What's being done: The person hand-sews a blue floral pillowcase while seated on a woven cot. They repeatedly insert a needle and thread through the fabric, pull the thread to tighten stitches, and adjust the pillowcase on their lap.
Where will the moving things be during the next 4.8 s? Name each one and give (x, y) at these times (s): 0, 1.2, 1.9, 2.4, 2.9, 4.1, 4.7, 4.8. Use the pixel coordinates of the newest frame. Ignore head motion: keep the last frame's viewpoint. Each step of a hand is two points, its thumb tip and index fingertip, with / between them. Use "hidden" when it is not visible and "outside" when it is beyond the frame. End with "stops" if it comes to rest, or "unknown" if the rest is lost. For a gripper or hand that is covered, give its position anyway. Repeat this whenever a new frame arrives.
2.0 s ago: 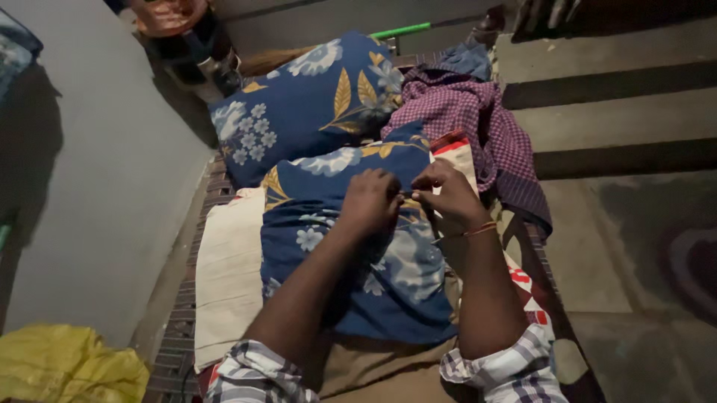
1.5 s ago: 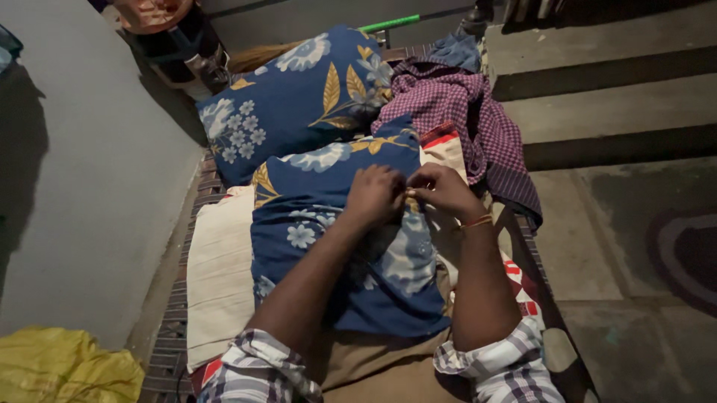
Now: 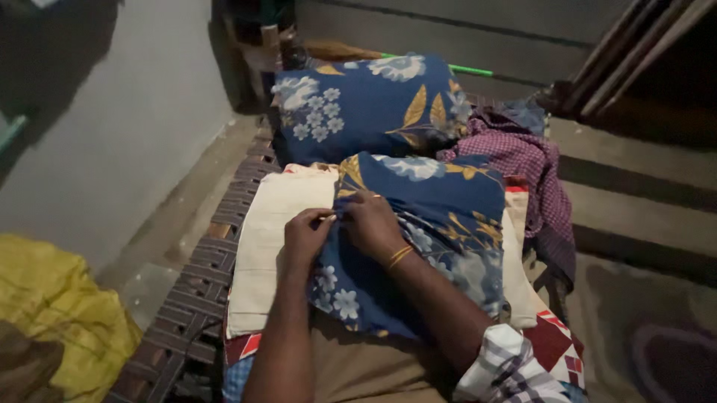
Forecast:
blue floral pillowcase on brown pillow: (414, 241) (413, 238) (416, 244) (416, 248) (411, 253) (421, 256) (426, 260) (428, 265)
left hand: (331, 217)/(329, 210) (331, 232)/(332, 230) (329, 255)/(329, 260) (326, 273)/(324, 278) (370, 239)/(366, 225) (382, 232)/(376, 225) (444, 254)/(446, 246) (441, 251)/(445, 245)
right hand: (343, 221)/(347, 215) (334, 260)/(333, 244) (338, 283)/(335, 279) (335, 286)/(333, 284) (404, 238)/(400, 227) (464, 234)/(464, 221) (470, 260)/(472, 249) (477, 268)/(480, 252)

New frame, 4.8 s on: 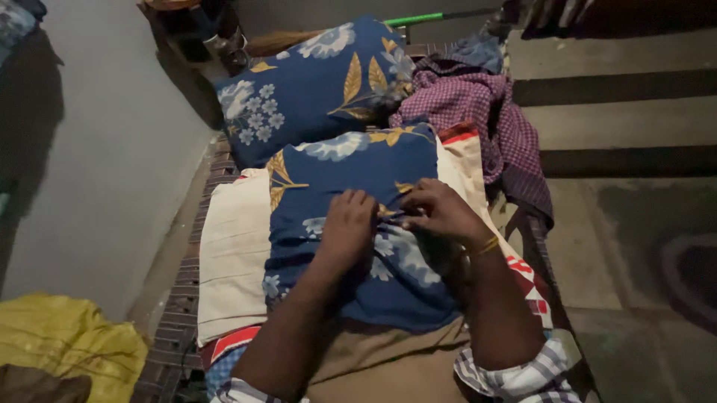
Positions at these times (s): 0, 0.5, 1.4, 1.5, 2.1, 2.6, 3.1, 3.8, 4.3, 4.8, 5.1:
left hand: (373, 216)/(374, 209) (381, 230)/(378, 223) (431, 217)/(432, 211) (433, 220)/(432, 211) (422, 229)/(421, 220) (424, 242)/(424, 230) (379, 250)/(373, 238) (366, 266)/(358, 260) (313, 271)/(307, 255) (310, 281)/(310, 275) (302, 282)/(301, 274)
right hand: (407, 224)/(407, 208) (431, 208)/(427, 202) (442, 222)/(441, 217) (443, 224)/(442, 218) (433, 228)/(435, 221) (436, 244)/(435, 235) (408, 251)/(411, 240) (404, 271)/(398, 265) (348, 281)/(347, 266) (361, 285)/(351, 274) (345, 287)/(344, 273)

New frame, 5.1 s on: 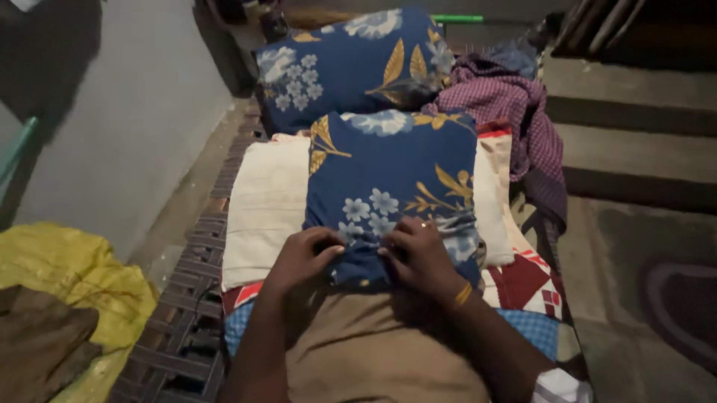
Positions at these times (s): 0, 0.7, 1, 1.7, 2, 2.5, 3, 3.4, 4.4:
blue floral pillowcase on brown pillow: (392, 204) (389, 205) (390, 198) (367, 171) (380, 182) (381, 182) (369, 184) (374, 193) (365, 203)
left hand: (337, 248)/(336, 241) (300, 260)/(300, 258) (305, 251)/(307, 251) (274, 219)/(280, 213) (314, 225)/(319, 208) (300, 233)/(300, 222) (280, 247)/(285, 246) (291, 278)/(293, 270) (288, 248)/(298, 247)
right hand: (382, 255)/(384, 242) (329, 285)/(327, 279) (368, 219)/(384, 204) (442, 162)/(452, 155) (456, 169)/(461, 157) (335, 267)/(332, 232) (358, 255)/(355, 235) (381, 268)/(367, 252) (449, 215)/(459, 217)

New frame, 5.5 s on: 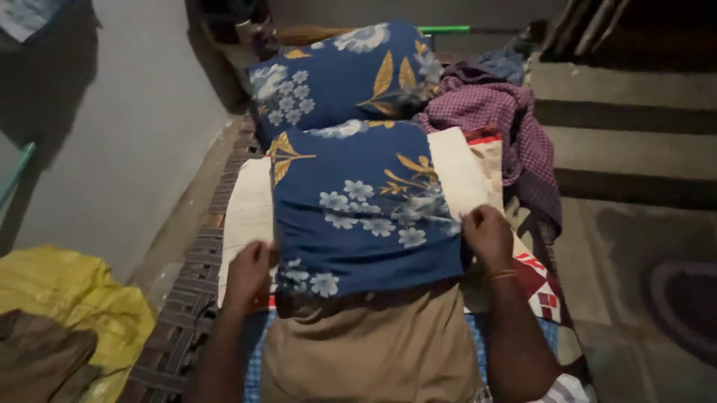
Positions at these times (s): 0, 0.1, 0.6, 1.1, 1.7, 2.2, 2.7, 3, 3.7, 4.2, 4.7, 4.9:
blue floral pillowcase on brown pillow: (364, 213) (366, 216) (360, 218) (342, 209) (343, 214) (344, 212) (348, 200) stops
left hand: (266, 248)/(267, 250) (272, 224)/(284, 225) (277, 220)/(278, 215) (254, 218)/(253, 215) (256, 219)/(256, 219) (255, 173)/(259, 183) (260, 146)/(260, 153) (260, 175)/(271, 191) (322, 255)/(318, 245) (299, 266)/(299, 270) (293, 284)/(275, 262) (263, 278)/(260, 271)
right hand: (464, 215)/(472, 220) (456, 196)/(464, 201) (442, 187)/(447, 192) (419, 180)/(419, 189) (422, 177)/(427, 182) (403, 161)/(410, 173) (419, 153)/(423, 161) (426, 155)/(425, 159) (441, 243)/(436, 233) (435, 270)/(439, 269) (446, 261)/(435, 239) (448, 256)/(443, 243)

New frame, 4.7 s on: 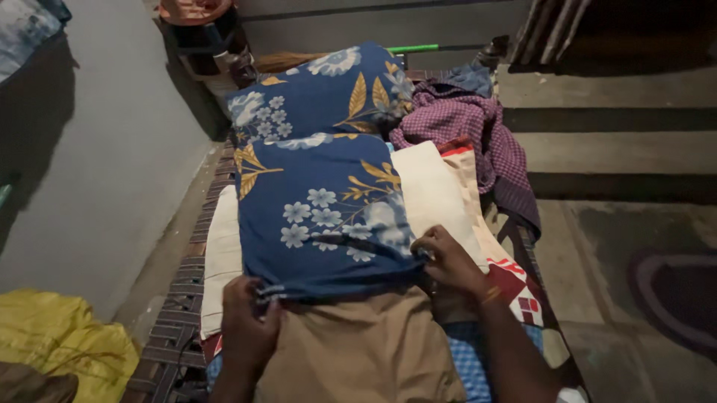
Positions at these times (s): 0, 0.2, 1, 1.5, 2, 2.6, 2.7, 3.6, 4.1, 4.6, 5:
blue floral pillowcase on brown pillow: (325, 219) (323, 215) (326, 227) (225, 124) (286, 205) (291, 211) (290, 208) (335, 159) (343, 179) (332, 181) (338, 186)
left hand: (275, 299)/(255, 278) (245, 296)/(243, 289) (278, 290)/(265, 277) (342, 225)/(318, 166) (398, 236)/(395, 222) (245, 280)/(223, 262) (248, 277)/(235, 261) (268, 233)/(270, 230) (281, 250)/(282, 252) (270, 242)/(269, 225) (293, 276)/(299, 263)
right hand: (428, 266)/(415, 245) (430, 262)/(424, 249) (365, 282)/(383, 239) (318, 256)/(330, 231) (409, 276)/(404, 269) (402, 247)/(399, 232) (363, 260)/(350, 222) (412, 226)/(422, 184) (411, 225)/(432, 220) (347, 247)/(328, 226) (340, 257)/(332, 251)

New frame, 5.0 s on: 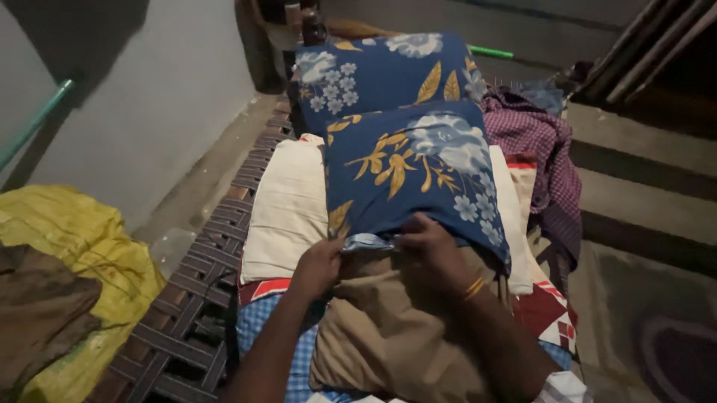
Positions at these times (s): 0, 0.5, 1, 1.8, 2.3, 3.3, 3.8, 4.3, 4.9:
blue floral pillowcase on brown pillow: (412, 181) (410, 188) (411, 187) (412, 193) (408, 189) (406, 188) (402, 191) (395, 187) (404, 201)
left hand: (335, 256)/(343, 245) (349, 272)/(355, 267) (336, 147)/(326, 153) (328, 175)/(329, 178) (319, 150)/(322, 145) (320, 169)/(319, 165) (313, 160)/(312, 160) (360, 163)/(353, 150) (460, 149)/(455, 131)
right hand: (404, 253)/(398, 244) (418, 269)/(413, 261) (417, 254)/(416, 254) (345, 139)/(350, 134) (335, 138)/(331, 122) (334, 143)/(333, 143) (331, 153)/(330, 147) (450, 137)/(455, 134) (476, 160)/(485, 157)

